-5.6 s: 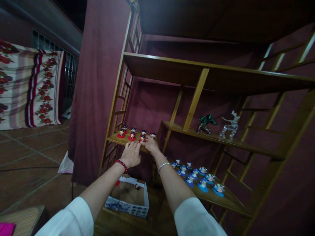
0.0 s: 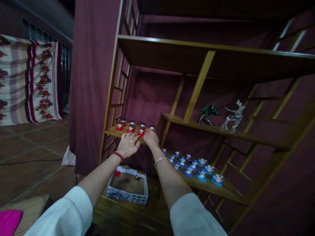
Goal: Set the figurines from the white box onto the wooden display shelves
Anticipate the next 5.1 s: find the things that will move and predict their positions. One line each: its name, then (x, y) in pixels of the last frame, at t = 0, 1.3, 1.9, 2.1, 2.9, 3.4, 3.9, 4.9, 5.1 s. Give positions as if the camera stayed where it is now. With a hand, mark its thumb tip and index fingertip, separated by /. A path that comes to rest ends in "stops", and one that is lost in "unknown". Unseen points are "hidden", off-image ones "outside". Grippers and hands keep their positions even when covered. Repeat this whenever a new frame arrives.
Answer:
left hand: (140, 142)/(141, 136) (134, 158)/(138, 141) (127, 203)/(130, 194) (124, 230)/(126, 226) (126, 208)/(130, 200) (124, 189)/(127, 185) (126, 184)/(129, 183) (124, 181)/(125, 180) (123, 181)/(124, 176)
right hand: (146, 135)/(145, 131) (144, 151)/(140, 139) (132, 203)/(129, 201) (129, 230)/(127, 232) (137, 192)/(133, 190) (136, 186)/(134, 184) (134, 180)/(134, 176) unknown

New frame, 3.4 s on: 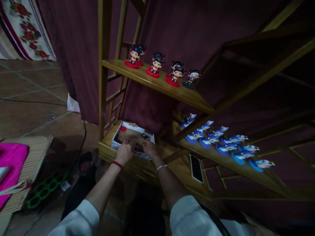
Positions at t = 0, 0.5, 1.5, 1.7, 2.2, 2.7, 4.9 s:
small black-haired figurine: (145, 136) hidden hidden hidden hidden hidden (136, 137)
round red figurine base: (123, 129) (123, 129) (123, 129) (123, 129) (123, 129) (127, 130) (138, 140)
left hand: (131, 147)/(134, 144) (133, 144)/(136, 142) (131, 140)/(132, 138) (130, 139)/(131, 134) (127, 136)/(127, 136) (127, 137)/(127, 133) (129, 141)/(130, 134)
right hand: (144, 146)/(141, 143) (142, 138)/(142, 134) unknown

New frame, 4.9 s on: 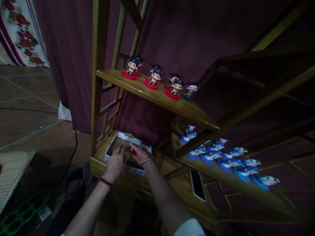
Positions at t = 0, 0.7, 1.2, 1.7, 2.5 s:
small black-haired figurine: (132, 149) (133, 173) (142, 187) (154, 208) (152, 209)
round red figurine base: (134, 153) (133, 187) (135, 213) (133, 235) outside
left hand: (124, 155)/(126, 146) (129, 179)/(132, 172) (129, 198)/(132, 195) (132, 212)/(129, 211) (135, 213)/(137, 208)
right hand: (130, 142)/(131, 144) (135, 157)/(131, 169) unknown

